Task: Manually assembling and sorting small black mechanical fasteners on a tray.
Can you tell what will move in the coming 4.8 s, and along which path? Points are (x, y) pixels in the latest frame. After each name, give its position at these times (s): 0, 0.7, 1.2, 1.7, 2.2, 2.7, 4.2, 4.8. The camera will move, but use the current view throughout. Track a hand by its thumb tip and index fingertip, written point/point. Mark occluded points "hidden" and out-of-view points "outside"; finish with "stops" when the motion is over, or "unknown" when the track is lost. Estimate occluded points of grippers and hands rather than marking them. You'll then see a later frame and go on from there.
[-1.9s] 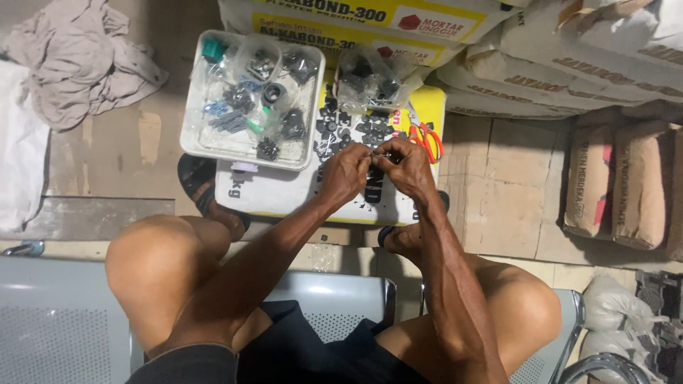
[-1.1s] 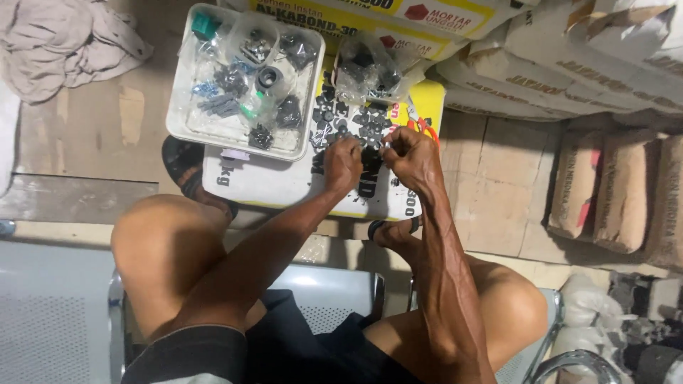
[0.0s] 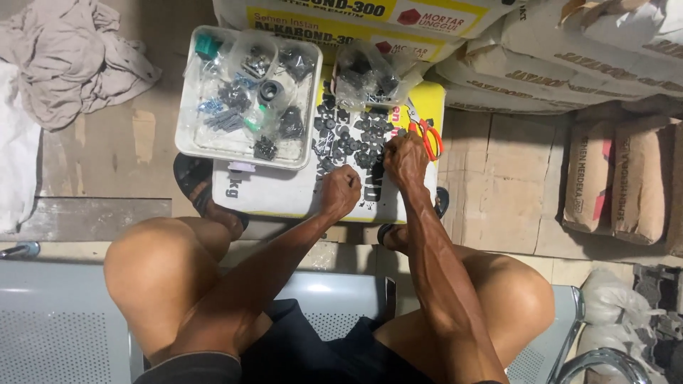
small black and silver fastener: hidden hidden hidden hidden hidden hidden (428, 131) (401, 134)
left hand: (355, 178)/(356, 181) (369, 149)/(368, 153) (359, 139)/(361, 145) (363, 152)/(364, 158) (367, 146)/(366, 149) (338, 155)/(343, 153) (401, 139)/(406, 128) (383, 136)/(380, 146)
right hand: (391, 153)/(387, 150) (378, 156)/(377, 156) (385, 147)/(383, 142) (372, 162)/(371, 156) (369, 159)/(375, 152) (348, 152)/(347, 145) (436, 135)/(434, 122) (410, 143)/(414, 134)

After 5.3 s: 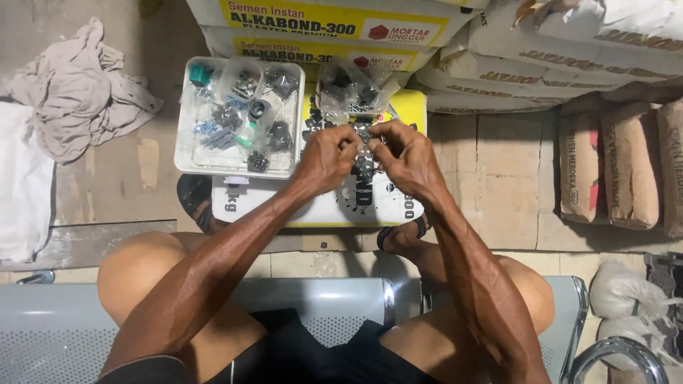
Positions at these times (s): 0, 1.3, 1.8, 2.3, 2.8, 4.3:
small black and silver fastener: hidden hidden hidden (366, 130) (361, 117) (375, 143)
left hand: (352, 146)/(359, 149) (333, 136)/(334, 142) (345, 155)/(346, 154) (358, 125)/(361, 121) (355, 110)/(358, 113) (366, 140)/(367, 140)
right hand: (376, 145)/(371, 136) (372, 154)/(368, 146) (385, 152)/(381, 148) (375, 127)/(370, 130) (372, 118)/(364, 113) (380, 156)/(379, 152)

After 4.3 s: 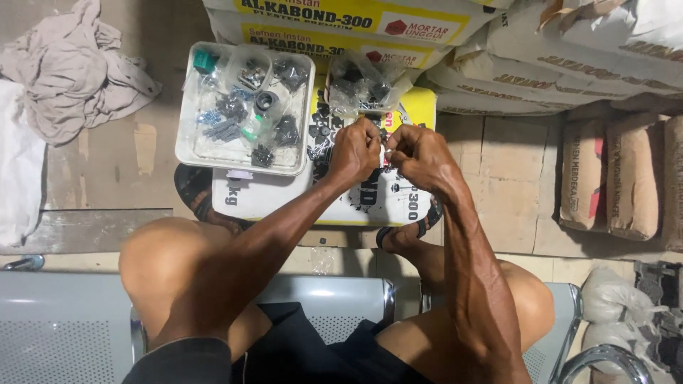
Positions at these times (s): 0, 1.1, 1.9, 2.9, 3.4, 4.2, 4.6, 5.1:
small black and silver fastener: hidden hidden (378, 130) (378, 135) (388, 132) (379, 172) hidden hidden
left hand: (376, 138)/(377, 138) (350, 186)/(348, 182) (354, 135)/(359, 139) (368, 134)/(370, 137) (366, 124)/(354, 114) (356, 145)/(355, 149) (335, 148)/(342, 152) (350, 145)/(359, 148)
right hand: (391, 157)/(390, 153) (389, 170)/(385, 165) (383, 132)/(383, 123) (382, 138)/(383, 135) (390, 138)/(391, 130) (380, 177)/(381, 169) (362, 160)/(364, 156) (393, 164)/(393, 157)

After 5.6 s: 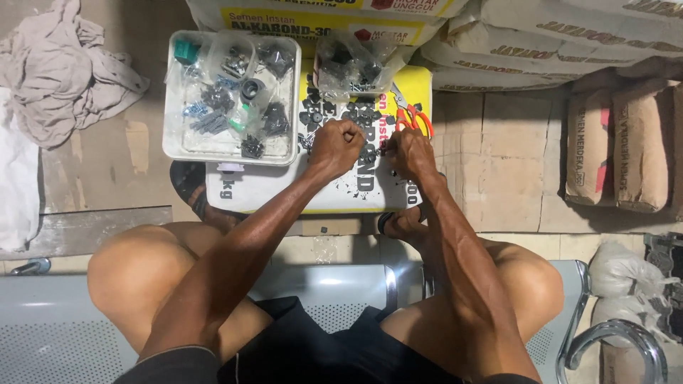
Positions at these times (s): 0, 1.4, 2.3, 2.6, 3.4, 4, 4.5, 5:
left hand: (358, 138)/(364, 141) (372, 136)/(377, 139) (372, 213)/(369, 218) (364, 208)/(357, 210) (358, 114)/(356, 115) (356, 110)/(357, 113) (336, 75)/(341, 82) (343, 119)/(349, 123)
right hand: (392, 156)/(388, 151) (382, 140)/(389, 143) (339, 155)/(336, 152) (378, 139)/(375, 139) (370, 116)/(368, 105) (364, 122)/(364, 117) (347, 151)/(356, 153) (359, 129)/(355, 115)

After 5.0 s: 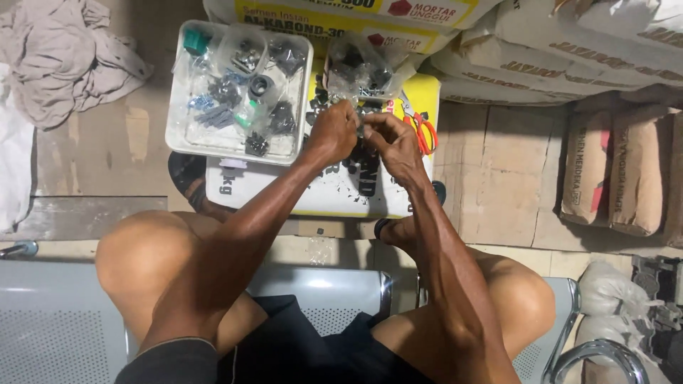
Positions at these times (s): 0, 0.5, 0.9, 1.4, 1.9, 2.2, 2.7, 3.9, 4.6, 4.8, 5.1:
left hand: (350, 122)/(355, 126) (358, 135)/(357, 134) (361, 137)/(358, 137) (369, 129)/(372, 129) (357, 123)/(358, 128) (370, 130)/(369, 132) (344, 107)/(344, 106) (362, 145)/(360, 148) (373, 123)/(372, 126) (373, 121)/(373, 123) (373, 117)/(373, 123)
right hand: (366, 133)/(362, 119) (406, 141)/(401, 142) (405, 153)/(404, 148) (376, 136)/(376, 130) (365, 138)/(369, 133) (374, 144)/(374, 138) (354, 159)/(355, 155) (399, 167)/(395, 165) (380, 130)/(384, 120) stops

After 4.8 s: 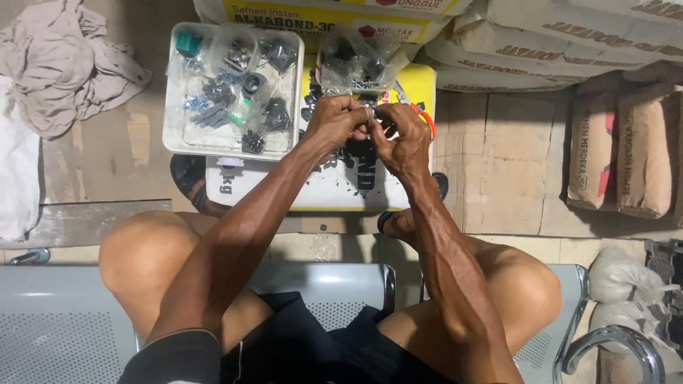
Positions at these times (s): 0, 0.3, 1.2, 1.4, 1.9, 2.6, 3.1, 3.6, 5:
small black and silver fastener: (370, 113) (371, 112) (370, 115) (373, 116) (382, 129) hidden hidden hidden hidden
left hand: (366, 112)/(367, 115) (366, 109)/(366, 115) (365, 110)/(367, 118) (369, 113)/(367, 114) (374, 121)/(379, 117) (361, 179)/(359, 187) (359, 176)/(356, 178) (382, 139)/(383, 137) (358, 139)/(358, 142)
right hand: (374, 119)/(375, 114) (374, 117)/(375, 110) (372, 122)/(375, 119) (370, 126)/(374, 120) (382, 133)/(385, 126) (348, 144)/(340, 133) (402, 168)/(406, 161) (398, 140)/(396, 125) (386, 142)/(384, 136)

